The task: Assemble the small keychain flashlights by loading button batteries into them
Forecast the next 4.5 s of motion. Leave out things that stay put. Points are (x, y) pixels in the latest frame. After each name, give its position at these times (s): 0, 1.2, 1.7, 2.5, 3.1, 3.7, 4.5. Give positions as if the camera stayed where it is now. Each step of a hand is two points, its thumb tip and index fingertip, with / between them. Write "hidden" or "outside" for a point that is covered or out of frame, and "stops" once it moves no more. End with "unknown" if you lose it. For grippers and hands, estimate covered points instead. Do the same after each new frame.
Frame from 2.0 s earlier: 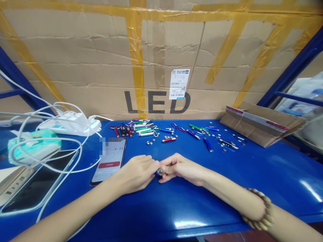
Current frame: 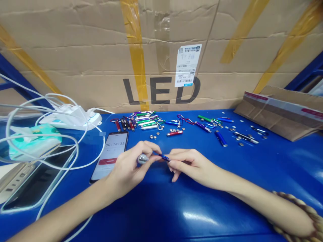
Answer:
blue keychain flashlight: (143, 159) (157, 187) (158, 162) (160, 167) (144, 136) hidden hidden
blue carabiner clip: (165, 157) (166, 171) (173, 151) (167, 157) (148, 138) hidden hidden
left hand: (156, 156)/(147, 164) (159, 176)/(158, 187) (160, 163)/(161, 165) (168, 170)/(159, 177) (143, 127)/(145, 140) unknown
right hand: (167, 163)/(171, 180) (163, 169)/(162, 178) (176, 153)/(168, 150) (173, 160)/(163, 157) (179, 145)/(169, 129) (182, 145)/(170, 137) (220, 110)/(210, 108)

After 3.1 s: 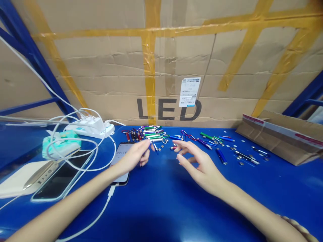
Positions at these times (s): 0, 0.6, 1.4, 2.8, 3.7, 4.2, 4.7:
red flashlight body: (174, 148) (174, 148) (180, 147) (158, 170) (158, 175) (160, 179) (161, 170)
silver button battery: hidden hidden hidden (188, 150) (165, 176) (163, 179) hidden
right hand: (180, 156)/(173, 142) (183, 157)/(174, 149) (216, 129)/(209, 127) (187, 152)/(187, 150) (165, 176)/(164, 166) (163, 184)/(162, 177) (182, 150)/(178, 145)

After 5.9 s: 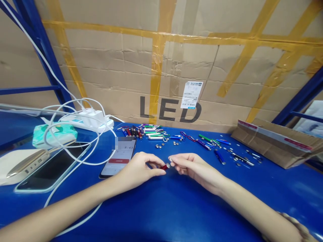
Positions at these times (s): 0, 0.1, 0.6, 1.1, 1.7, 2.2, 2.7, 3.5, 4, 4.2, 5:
red flashlight body: (163, 168) (163, 168) (163, 174) (163, 165) (162, 165) (161, 166) (161, 166) (162, 159) (161, 140) (156, 141) (158, 166)
silver button battery: (172, 164) (172, 165) (169, 173) hidden hidden hidden hidden hidden hidden hidden hidden
silver button battery: (178, 143) (178, 143) (178, 143) (178, 146) (180, 149) (168, 165) (168, 165) hidden hidden hidden hidden
left hand: (166, 172)/(167, 169) (165, 171)/(168, 169) (164, 173)/(169, 176) (166, 168)/(169, 169) (166, 168)/(168, 168) (166, 170)/(169, 169) (166, 170)/(171, 170) (164, 162)/(167, 163) (168, 145)/(163, 142) (162, 145)/(160, 141) (160, 171)/(163, 167)
right hand: (172, 159)/(169, 165) (171, 161)/(169, 167) (169, 176)/(168, 173) (177, 154)/(174, 144) (182, 150)/(179, 150) (172, 163)/(166, 157) (178, 169)/(167, 169) (192, 144)/(186, 139) (198, 143)/(194, 137) (190, 145)/(184, 138) (171, 143)/(167, 141)

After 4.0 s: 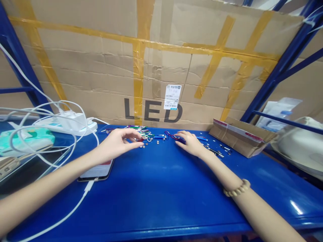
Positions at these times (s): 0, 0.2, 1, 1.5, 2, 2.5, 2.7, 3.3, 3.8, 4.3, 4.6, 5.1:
red flashlight body: (139, 140) (136, 141) (138, 164) (139, 168) (142, 168) (140, 161) (139, 160) (140, 164) (140, 165) (139, 167) (138, 165) (142, 168)
silver flashlight end cap: hidden hidden (154, 142) (154, 157) (156, 160) (159, 162) (160, 163) (155, 161) (153, 162) (149, 158) (146, 162) (149, 167)
left hand: (145, 144)/(142, 141) (140, 144)/(140, 141) (139, 168)/(143, 165) (141, 172)/(144, 169) (144, 170)/(147, 170) (144, 162)/(145, 163) (144, 162)/(144, 162) (144, 166)/(145, 165) (143, 167)/(146, 167) (143, 168)/(146, 166) (144, 168)/(148, 165) (140, 169)/(146, 174)
right hand: (177, 141)/(175, 136) (169, 143)/(165, 137) (154, 143)/(150, 141) (153, 156)/(152, 155) (158, 156)/(155, 154) (151, 162)/(148, 158) (155, 165)/(153, 160) (155, 162)/(153, 163) (154, 163)/(151, 163) (149, 157)/(148, 159) (147, 161)/(146, 163) (150, 166)/(147, 172)

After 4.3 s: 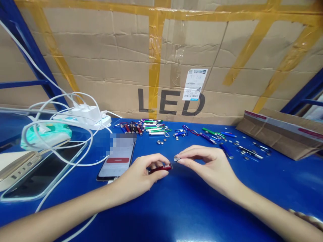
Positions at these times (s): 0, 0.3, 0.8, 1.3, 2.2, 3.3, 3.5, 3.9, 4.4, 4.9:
red flashlight body: (163, 169) (162, 167) (168, 171) (170, 180) (166, 169) (161, 161) (160, 162) (162, 165) (166, 166) (167, 168)
silver flashlight end cap: (177, 160) (173, 164) (176, 171) (177, 181) (180, 190) (176, 170) (178, 157) (178, 164) (178, 164) (179, 167)
left hand: (169, 171)/(171, 167) (170, 171)/(173, 167) (167, 173)/(173, 178) (162, 178)/(173, 178) (171, 170)/(178, 169) (168, 162)/(168, 160) (167, 164)/(167, 161) (169, 168)/(172, 165) (170, 169)/(177, 164) (171, 171)/(180, 167)
right hand: (177, 159)/(176, 160) (175, 164)/(173, 165) (179, 170)/(175, 176) (177, 182)/(179, 194) (177, 165)/(177, 169) (175, 171)/(167, 168) (181, 159)/(171, 154) (181, 167)/(172, 164) (179, 165)/(176, 163) (178, 168)/(179, 169)

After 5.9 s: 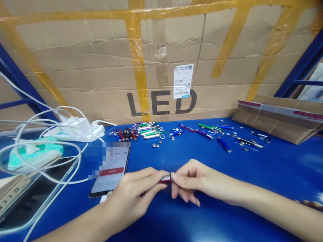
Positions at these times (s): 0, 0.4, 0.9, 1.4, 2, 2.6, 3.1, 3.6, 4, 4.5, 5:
red flashlight body: (164, 179) (152, 160) (154, 165) (154, 165) (142, 171) (143, 169) (147, 179) (148, 187) (150, 190) (150, 184) (160, 181)
silver flashlight end cap: (172, 178) (156, 154) (157, 158) (156, 159) (144, 160) (146, 167) (152, 179) (154, 191) (155, 195) (157, 187) (164, 179)
red carabiner clip: (189, 129) (189, 129) (187, 136) (185, 141) (175, 142) (164, 169) (163, 179) (163, 182) (164, 182) (169, 164) (171, 168)
left hand: (161, 184)/(176, 178) (157, 162)/(156, 159) (161, 165)/(156, 162) (160, 165)/(157, 163) (164, 172)/(146, 174) (160, 168)/(163, 167) (158, 174)/(167, 180) (157, 176)/(169, 189) (158, 179)/(169, 181) (165, 179)/(166, 162) (169, 179)/(167, 200)
right hand: (170, 176)/(173, 203) (193, 127)/(191, 131) (192, 137)/(187, 132) (191, 144)/(186, 138) (182, 145)/(179, 145) (172, 174)/(167, 175) (164, 186)/(173, 211) (164, 189)/(184, 208) (165, 189)/(187, 206) (169, 169)/(168, 179) (177, 174)/(165, 168)

